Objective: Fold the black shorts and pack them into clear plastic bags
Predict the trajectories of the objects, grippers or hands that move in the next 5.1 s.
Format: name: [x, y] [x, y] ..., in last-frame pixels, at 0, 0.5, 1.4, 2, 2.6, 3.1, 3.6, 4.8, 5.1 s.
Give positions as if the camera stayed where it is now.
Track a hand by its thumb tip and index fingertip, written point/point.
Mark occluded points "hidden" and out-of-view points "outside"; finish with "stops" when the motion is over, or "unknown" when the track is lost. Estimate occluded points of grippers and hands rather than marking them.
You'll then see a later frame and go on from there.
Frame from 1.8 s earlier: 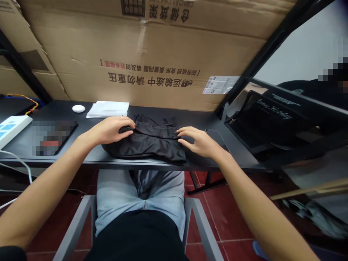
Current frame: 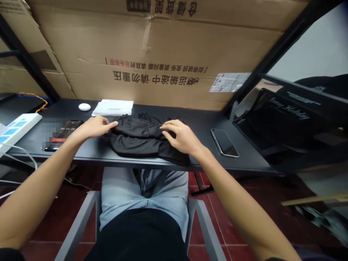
black shorts: [144, 129] [145, 130] [152, 132] [160, 133] [157, 132] [161, 127] [174, 129] [158, 147] [155, 146]
clear plastic bag: hidden hidden hidden hidden hidden hidden [116, 108] [143, 121] [154, 126]
left hand: [119, 123]/[108, 129] [121, 114]/[114, 117] [145, 130]/[135, 134] [160, 133]/[160, 124] [152, 132]/[142, 137] [159, 120]/[158, 123] [109, 111]/[109, 107] unknown
right hand: [163, 132]/[158, 129] [140, 140]/[132, 134] [157, 140]/[151, 135] [166, 138]/[163, 140] [164, 142]/[159, 136] [166, 138]/[162, 127] [175, 133]/[173, 118] [167, 149]/[154, 140] [165, 148]/[149, 142]

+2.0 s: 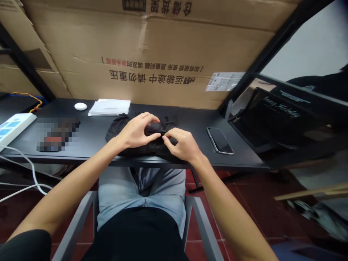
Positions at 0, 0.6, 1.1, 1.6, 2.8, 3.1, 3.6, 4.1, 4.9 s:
black shorts: [158, 132] [154, 130] [158, 126] [171, 127] [155, 146] [153, 145] [151, 129] [152, 125] hidden
clear plastic bag: hidden hidden hidden [112, 107] [138, 119] [150, 125] [154, 114] [152, 113] [147, 126]
left hand: [157, 131]/[157, 123] [150, 130]/[139, 136] [156, 119]/[155, 122] [107, 110]/[107, 107] unknown
right hand: [163, 137]/[161, 139] [161, 141]/[156, 134] [163, 136]/[159, 126] [172, 132]/[169, 117] [164, 147]/[151, 138] [162, 146]/[147, 141] [159, 129]/[150, 119] [155, 125]/[152, 118] [144, 138]/[142, 137]

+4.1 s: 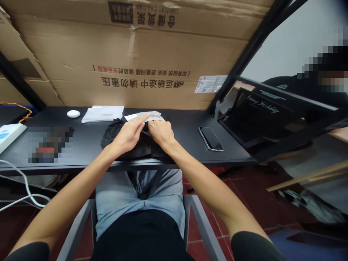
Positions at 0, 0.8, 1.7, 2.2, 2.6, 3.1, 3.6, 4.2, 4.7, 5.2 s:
clear plastic bag: [145, 117] [141, 130] [139, 129] [149, 130] [173, 118] [184, 113] [188, 113] stops
left hand: [144, 123]/[150, 116] [125, 131]/[121, 141] [125, 131]/[116, 141] [133, 121]/[126, 132] [143, 135]/[144, 135] [139, 143]/[141, 136] [138, 117]/[138, 116] [126, 138]/[128, 134] [111, 156]/[114, 156] [111, 145]/[111, 146]
right hand: [149, 128]/[147, 122] [139, 142]/[137, 140] [148, 136]/[149, 139] [164, 138]/[161, 127] unknown

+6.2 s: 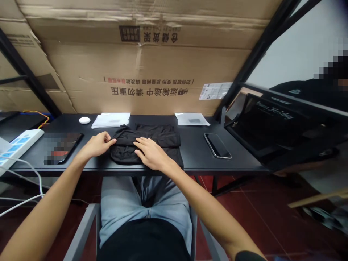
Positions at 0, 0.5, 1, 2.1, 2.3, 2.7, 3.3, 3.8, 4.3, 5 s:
black shorts: [144, 138] [148, 137] [148, 137] [150, 139] [147, 137] [152, 140] [150, 139] [150, 139] [151, 140] [153, 141]
left hand: [116, 139]/[109, 142] [126, 126]/[124, 126] [117, 128]/[116, 129] [142, 138]/[134, 144] [148, 131]/[140, 134] [145, 131]/[138, 138] [146, 142]/[137, 146] [146, 142]/[137, 147] [137, 135]/[134, 137] [110, 126]/[109, 125]
right hand: [135, 151]/[133, 143] [135, 151]/[132, 142] [134, 153]/[133, 144] [155, 147]/[150, 143] [145, 152]/[141, 145] [167, 143]/[162, 139] [221, 131]/[215, 123] [231, 153]/[223, 146] [226, 151]/[222, 142] [158, 146]/[150, 139]

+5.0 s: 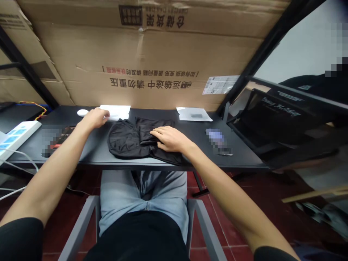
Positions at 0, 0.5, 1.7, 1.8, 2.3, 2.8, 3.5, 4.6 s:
black shorts: [153, 136] [157, 141] [155, 146] [150, 145] [147, 134] [145, 131] [150, 140] hidden
clear plastic bag: [114, 112] [114, 113] [150, 128] [150, 127] [147, 120] [145, 119] [153, 134] [147, 131]
left hand: [110, 120]/[109, 118] [110, 118]/[107, 118] [142, 135]/[145, 134] [143, 132]/[144, 135] [141, 128]/[145, 125] [140, 125]/[145, 122] [137, 134]/[132, 144] [129, 130]/[123, 134]
right hand: [158, 141]/[150, 134] [160, 149]/[149, 133] [163, 149]/[150, 139] [160, 145]/[143, 140] [155, 130]/[150, 125] [151, 132]/[146, 124] [159, 144]/[158, 146] [169, 136]/[170, 139]

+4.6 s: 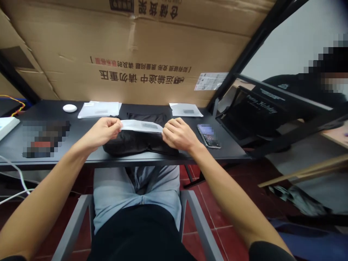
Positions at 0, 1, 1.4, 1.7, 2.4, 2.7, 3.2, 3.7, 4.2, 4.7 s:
black shorts: [140, 142] [140, 142] [140, 142] [140, 142] [140, 142] [140, 142] [143, 135] [143, 137] stops
clear plastic bag: [141, 127] [184, 107] stops
left hand: [122, 126]/[116, 130] [136, 137]/[137, 136] [135, 137]/[136, 136] [135, 138]/[136, 135] [136, 137]/[136, 136] [135, 134]/[136, 132] [130, 115]/[131, 114] [129, 121]/[131, 119] [115, 156]/[118, 153] [112, 146]/[112, 145]
right hand: [163, 132]/[164, 135] [191, 114]/[186, 105] [214, 128]/[209, 125] [219, 139]/[212, 138] [187, 114]/[184, 113] [179, 113]/[177, 110] [160, 115]/[159, 114] [165, 122]/[160, 120] [171, 154]/[167, 150] [172, 151]/[171, 151]

